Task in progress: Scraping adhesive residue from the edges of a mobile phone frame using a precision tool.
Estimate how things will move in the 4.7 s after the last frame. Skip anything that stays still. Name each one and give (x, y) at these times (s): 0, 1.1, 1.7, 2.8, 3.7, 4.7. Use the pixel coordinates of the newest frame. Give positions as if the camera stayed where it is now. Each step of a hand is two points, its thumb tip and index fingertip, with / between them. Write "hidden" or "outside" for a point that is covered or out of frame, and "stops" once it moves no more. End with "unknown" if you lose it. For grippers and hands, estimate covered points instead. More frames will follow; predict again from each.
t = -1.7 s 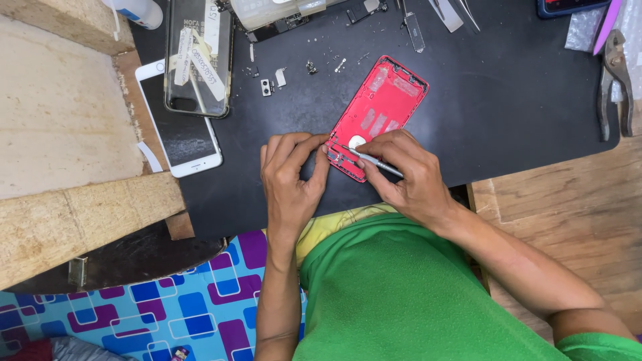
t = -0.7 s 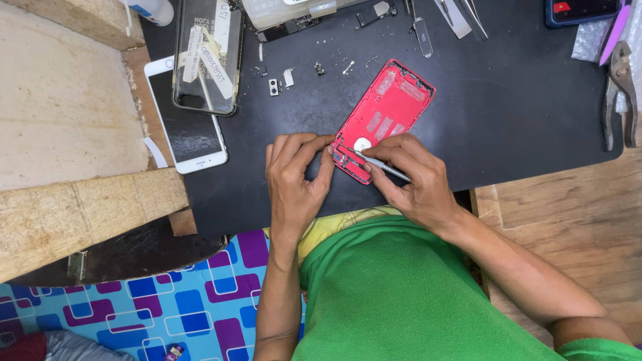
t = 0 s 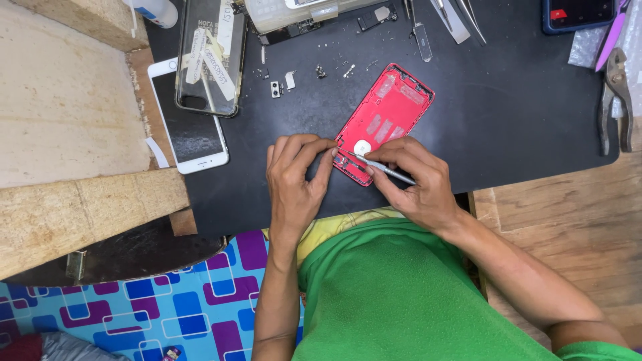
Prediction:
silver precision knife: (381, 167) (396, 155) (396, 155) (394, 142) (423, 116) (427, 101)
left hand: (335, 151)/(338, 146) (334, 83)/(338, 80) (329, 84)/(335, 80) (343, 157)/(340, 149) (338, 157)/(331, 143) (331, 174)/(336, 158)
right hand: (369, 164)/(367, 157) (385, 151)/(388, 146) (385, 151)/(388, 146) (404, 139)/(397, 134) (433, 120)/(428, 105) (414, 118)/(432, 122)

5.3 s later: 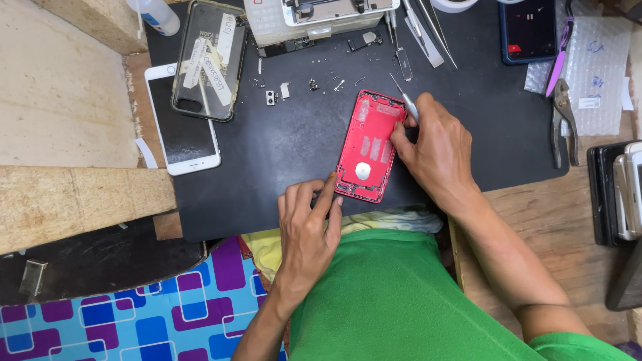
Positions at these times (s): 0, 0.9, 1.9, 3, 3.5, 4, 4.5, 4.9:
red phone back housing: (371, 146) (372, 148) (363, 158) (356, 152) (358, 144) (363, 135) (366, 132) (371, 133)
silver precision knife: (410, 105) (419, 96) (344, 101) (409, 148) (409, 119) (407, 100) (397, 150) (389, 153)
left hand: (338, 199)/(337, 175) (337, 197)/(336, 178) (379, 206)/(374, 196) (332, 181)/(320, 119) (344, 178)/(315, 131) (349, 175)/(321, 142) (356, 179)/(321, 142) (359, 185)/(326, 144)
right hand: (398, 127)/(414, 125) (401, 130)/(421, 121) (350, 126)/(358, 117) (388, 184)/(420, 162) (398, 167)/(421, 133) (406, 148)/(417, 116) (404, 154)/(399, 154) (384, 152)/(381, 142)

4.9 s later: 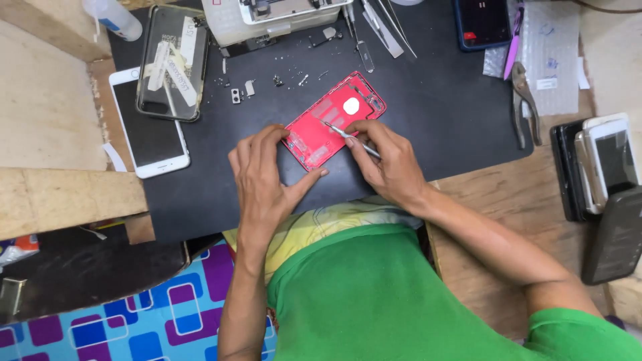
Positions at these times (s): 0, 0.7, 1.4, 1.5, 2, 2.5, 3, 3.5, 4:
silver precision knife: (353, 140) (340, 151) (332, 144) (332, 144) (332, 143) (331, 143) stops
left hand: (326, 174)/(289, 135) (299, 147)/(291, 116) (294, 121)/(297, 116) stops
right hand: (349, 139)/(345, 130) (334, 149)/(335, 143) (328, 145)/(331, 139) (328, 146)/(331, 140) (327, 143)/(331, 139) (326, 143)/(330, 138) (324, 140)/(324, 135) stops

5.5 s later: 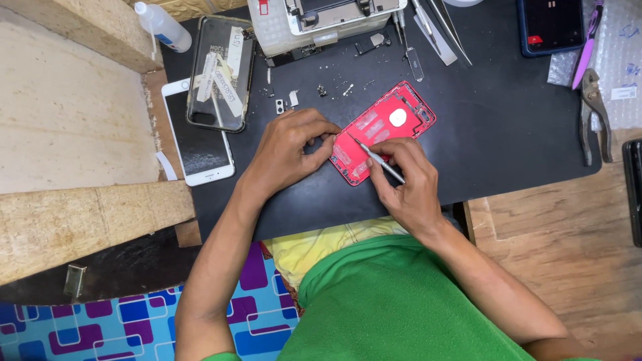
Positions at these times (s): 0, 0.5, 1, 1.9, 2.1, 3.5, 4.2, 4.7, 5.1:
silver precision knife: (377, 158) (376, 162) (379, 165) (376, 163) (376, 164) (369, 165) (364, 170) stops
left hand: (336, 137)/(339, 135) (335, 135)/(335, 134) (290, 132)/(293, 128) (294, 125)/(296, 122) (294, 123)/(294, 120) (330, 144)/(328, 141) (326, 147)/(320, 151) stops
right hand: (370, 156)/(372, 150) (369, 159)/(371, 153) (370, 160)/(373, 156) (368, 160)/(371, 156) (367, 161)/(371, 155) (362, 163)/(362, 160) (356, 165)/(352, 159) stops

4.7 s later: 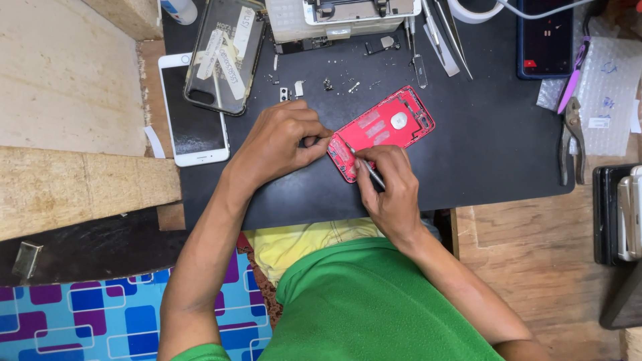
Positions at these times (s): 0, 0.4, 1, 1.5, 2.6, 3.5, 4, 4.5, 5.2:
left hand: (329, 141)/(321, 146) (329, 141)/(323, 145) (335, 135)/(329, 134) (335, 128)/(325, 133) (330, 116)/(328, 118) (337, 130)/(339, 130) (320, 110)/(317, 113) (293, 111)/(291, 112) (288, 114)/(289, 113)

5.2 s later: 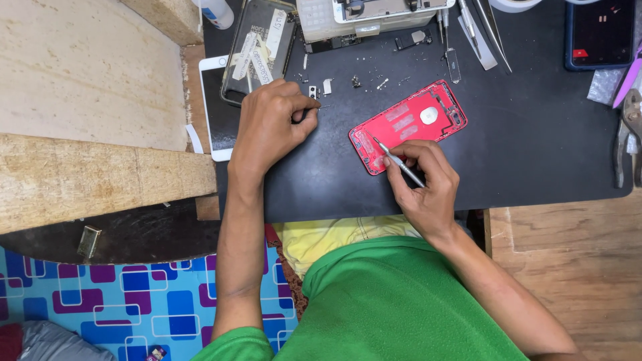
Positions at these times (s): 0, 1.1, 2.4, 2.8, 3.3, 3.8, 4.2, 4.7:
silver precision knife: (399, 162) (427, 146) (421, 144) stops
left hand: (315, 112)/(316, 111) (370, 122)/(370, 114) (366, 121)/(371, 121) stops
right hand: (387, 154)/(392, 152) (418, 140)/(420, 136) (412, 137)/(414, 134) (409, 138)/(410, 133) (410, 136)/(408, 132) (407, 136)/(408, 129) (413, 134)/(410, 129) (413, 133)/(412, 127)

